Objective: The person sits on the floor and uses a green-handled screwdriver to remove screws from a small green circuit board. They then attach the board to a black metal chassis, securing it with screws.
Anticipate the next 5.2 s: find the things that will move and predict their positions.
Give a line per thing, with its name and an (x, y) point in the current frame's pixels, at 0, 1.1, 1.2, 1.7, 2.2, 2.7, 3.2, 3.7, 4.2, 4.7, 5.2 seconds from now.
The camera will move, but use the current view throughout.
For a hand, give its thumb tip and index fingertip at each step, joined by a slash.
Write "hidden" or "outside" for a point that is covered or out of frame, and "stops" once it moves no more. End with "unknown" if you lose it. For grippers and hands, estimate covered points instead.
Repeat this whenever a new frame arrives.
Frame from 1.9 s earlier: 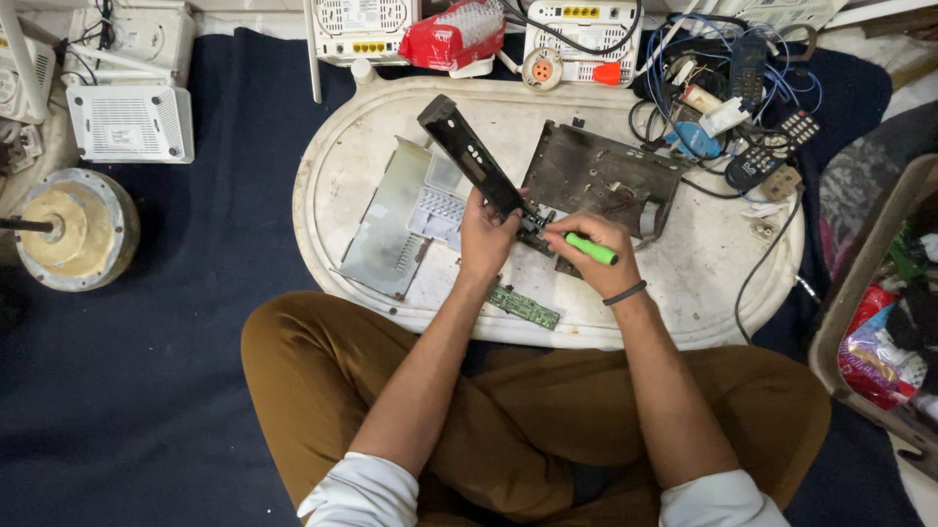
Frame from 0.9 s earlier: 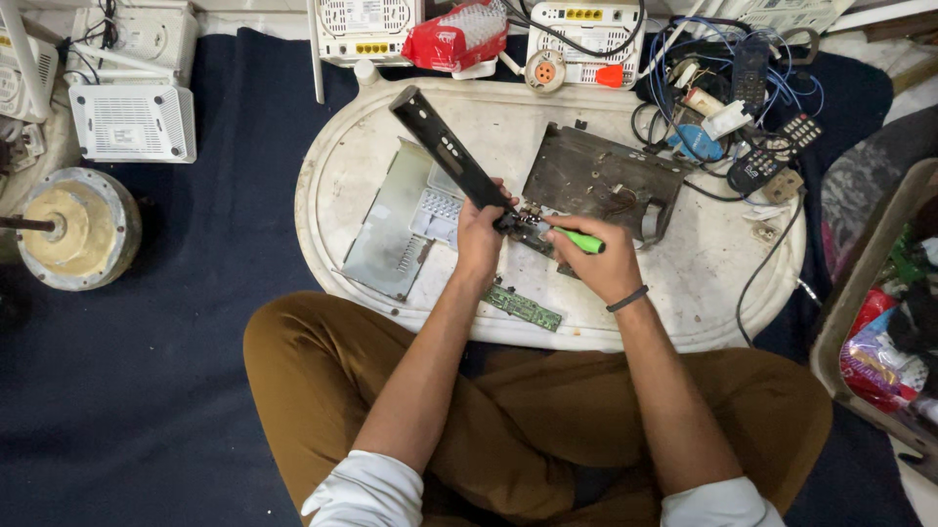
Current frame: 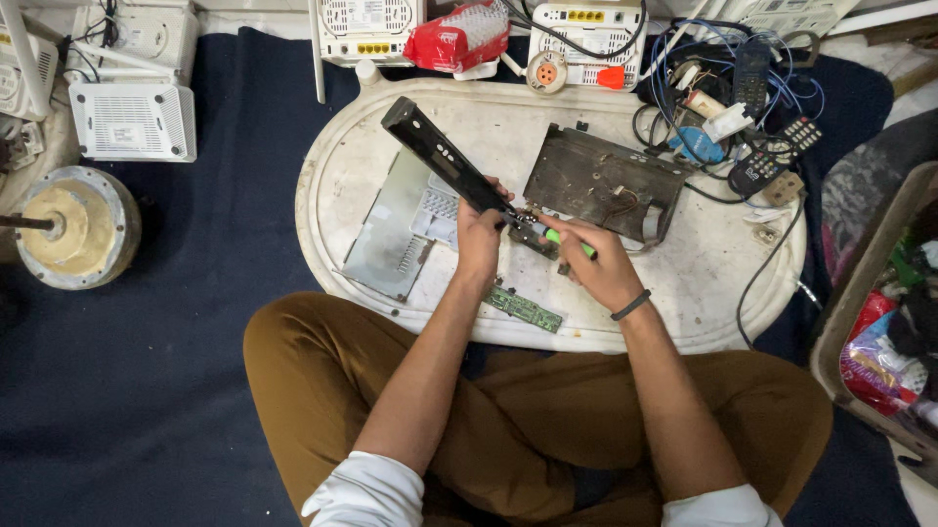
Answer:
long black plastic panel: (453, 162) (475, 167) (473, 165) (488, 164) (470, 169) (453, 175) (454, 175) (467, 172) (485, 170) (483, 169) (464, 175)
left hand: (500, 218)/(493, 181) (509, 222)/(508, 189) (508, 225)/(507, 192) (511, 227)/(515, 196) (514, 227)/(513, 197) (504, 220)/(499, 187) (505, 221)/(499, 188) (510, 223)/(509, 192) (513, 227)/(518, 204) (512, 229)/(519, 204) (513, 225)/(510, 196)
right hand: (563, 235)/(543, 217) (548, 241)/(548, 233) (544, 245)/(547, 235) (548, 255)/(544, 237) (543, 246)/(546, 227) (549, 240)/(551, 229) (548, 239)/(547, 237) (554, 237)/(551, 261) (554, 241)/(554, 266) (543, 249)/(549, 247) (553, 245)/(554, 252)

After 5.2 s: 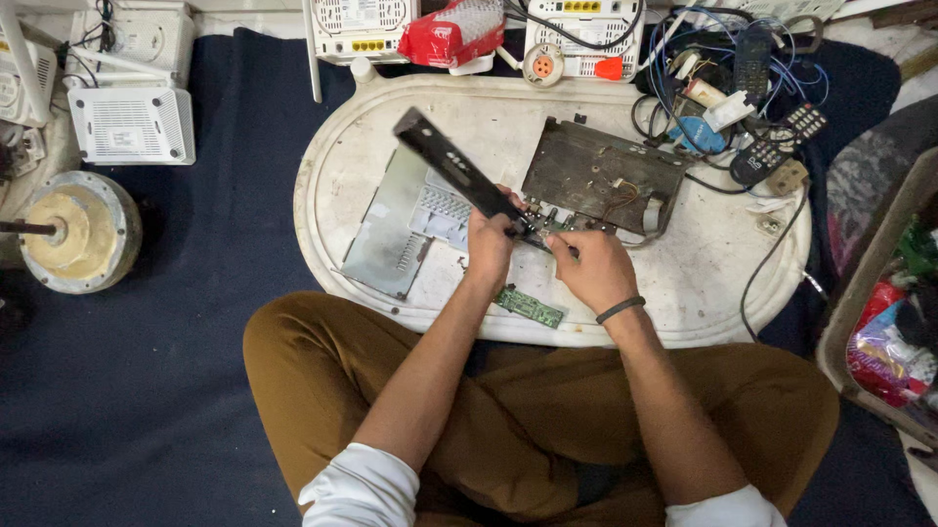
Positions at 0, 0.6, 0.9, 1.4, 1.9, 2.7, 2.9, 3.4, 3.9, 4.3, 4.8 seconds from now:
long black plastic panel: (462, 173) (450, 177) (450, 176) (452, 174) (472, 169) (479, 161) (484, 162) (485, 160) (485, 155) (488, 156) (493, 156)

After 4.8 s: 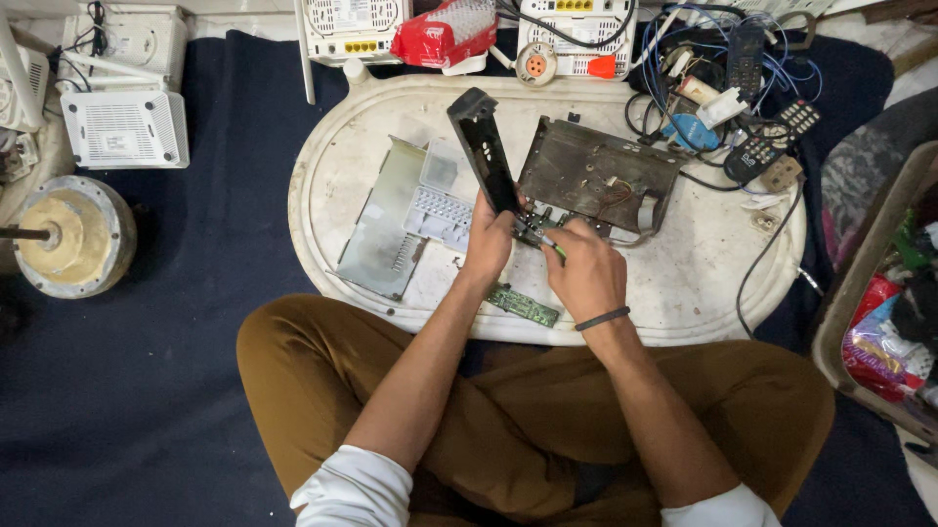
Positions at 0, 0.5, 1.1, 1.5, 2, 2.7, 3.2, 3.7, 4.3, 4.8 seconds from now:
green-handled screwdriver: (554, 246) (558, 246) (554, 247) (548, 240) (548, 237) (548, 240) (550, 234) (547, 228) (547, 235) (550, 240)
right hand: (544, 247)/(546, 231) (543, 243)/(552, 233) (544, 246)/(550, 241) (546, 246)/(548, 232) (547, 242)/(557, 248) (540, 248)/(553, 233) (547, 238)/(558, 238) (548, 245)/(554, 237) (546, 246)/(551, 234) (546, 244)/(557, 241)

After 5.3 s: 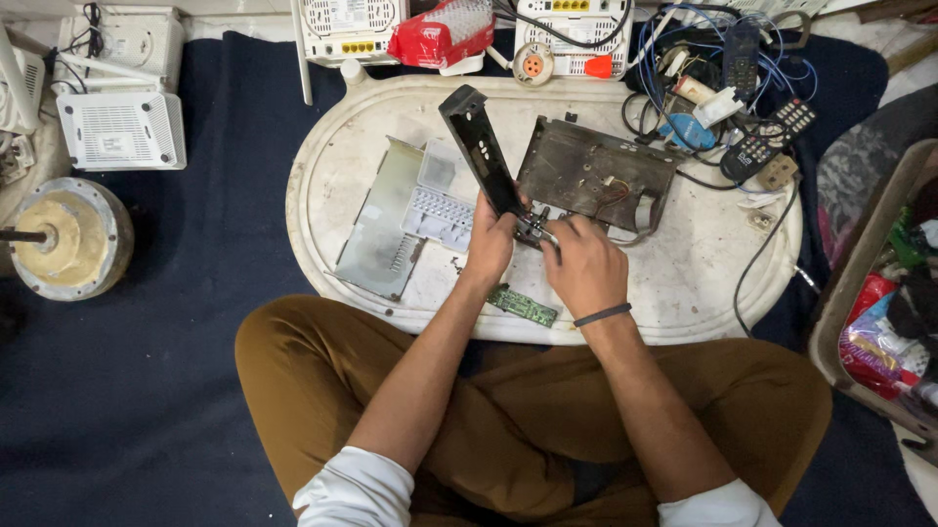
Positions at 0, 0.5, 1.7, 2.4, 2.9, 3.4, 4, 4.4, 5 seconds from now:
long black plastic panel: (482, 155) (481, 154) (499, 157) (504, 167) (493, 163) stops
green-handled screwdriver: (548, 237) (547, 228) (560, 238) (567, 235) (575, 270) (582, 267) (592, 258) (593, 253) (587, 267)
dark metal chassis: (596, 174) (596, 174) (596, 174) (596, 174) (596, 174) (596, 174) (597, 165) (596, 156) (600, 155)
left hand: (513, 218)/(514, 183) (514, 220)/(514, 185) (518, 216)/(526, 199) (506, 194)/(526, 203) (496, 194)/(516, 200) (498, 194)/(515, 201) (497, 194)/(517, 201) (499, 195)/(519, 202) (492, 192)/(523, 199)
right hand: (545, 244)/(551, 228) (556, 238)/(550, 228) (540, 240)/(544, 226) (545, 235)/(550, 223) (571, 281)/(577, 276) (573, 277)/(585, 275) (580, 269)/(586, 264) (584, 265)/(584, 261) (592, 285)/(589, 278)

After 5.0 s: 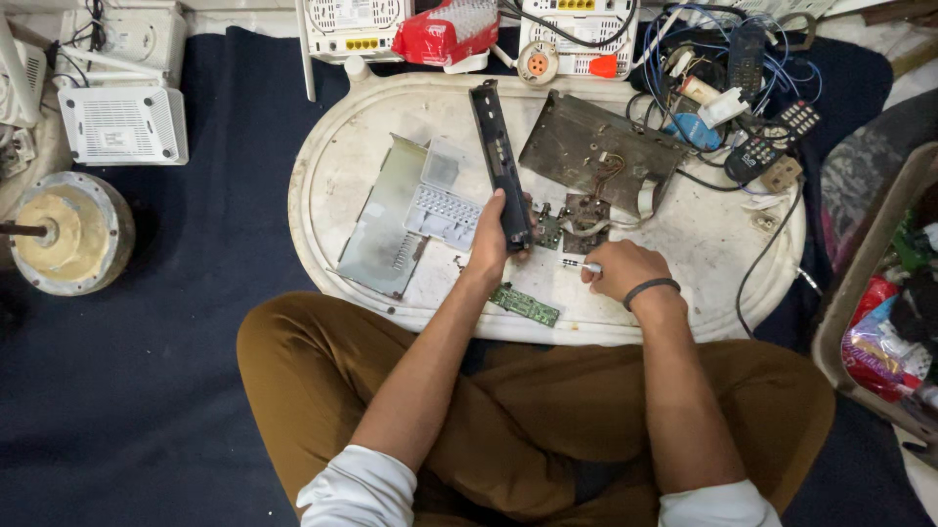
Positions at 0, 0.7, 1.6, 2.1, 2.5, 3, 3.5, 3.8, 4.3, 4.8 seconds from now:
long black plastic panel: (501, 164) (518, 161) (515, 149) (522, 152) stops
green-handled screwdriver: (591, 268) (588, 224) (575, 243) (573, 246) stops
left hand: (496, 192)/(527, 200) (505, 194)/(533, 195) (504, 189)/(523, 183) (508, 193)/(526, 187) (507, 194)/(525, 187) (513, 200)/(530, 185) (511, 202)/(525, 185) (509, 203)/(522, 184) (510, 200)/(524, 183) (512, 198)/(525, 177)
right hand: (595, 286)/(592, 279) (571, 224)/(575, 206) (561, 246)/(559, 230) (561, 249)/(559, 234) (560, 249)/(554, 236) (559, 248)/(573, 247) (555, 252)/(563, 245) stops

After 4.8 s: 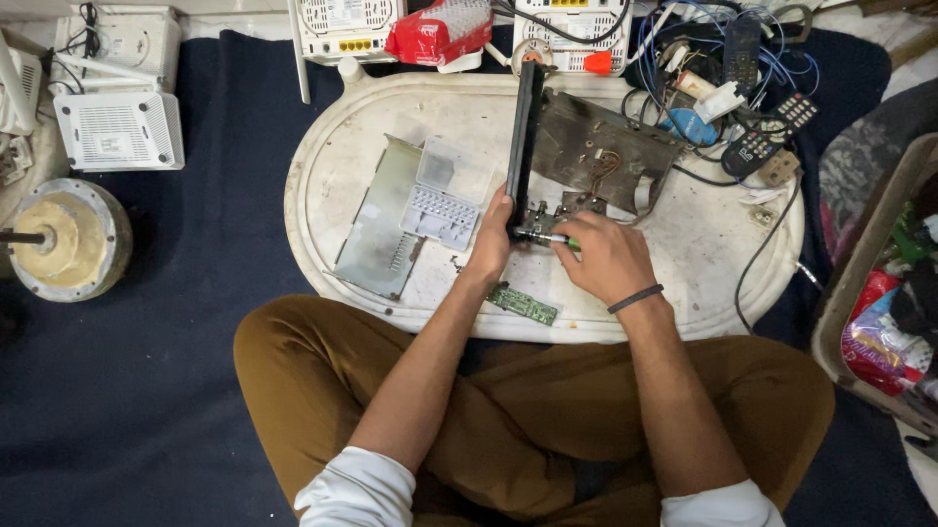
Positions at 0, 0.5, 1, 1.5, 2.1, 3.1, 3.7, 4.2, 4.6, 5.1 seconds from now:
long black plastic panel: (523, 151) (522, 150) (525, 151) (519, 152) (526, 157) (509, 162) (512, 160) (510, 157) (516, 157) (497, 155)
green-handled screwdriver: (563, 240) (557, 240) (560, 241) (562, 239) (558, 246) (585, 229) (582, 231) (582, 224) (583, 224) (600, 245)
left hand: (507, 194)/(520, 174) (506, 198)/(520, 180) (508, 197)/(523, 181) (505, 193)/(524, 180) (507, 202)/(527, 206) (528, 202)/(524, 207) (538, 213)/(532, 204) (539, 213)/(530, 197) (543, 217)/(534, 204) (531, 207)/(521, 203)
right hand: (554, 244)/(558, 234) (553, 237)/(553, 230) (545, 248)/(550, 232) (550, 243)/(553, 231) (532, 254)/(536, 228) (556, 234)/(565, 207) (555, 234)/(563, 207) (558, 224)/(566, 210) (561, 222)/(572, 211) (592, 263)/(600, 261)

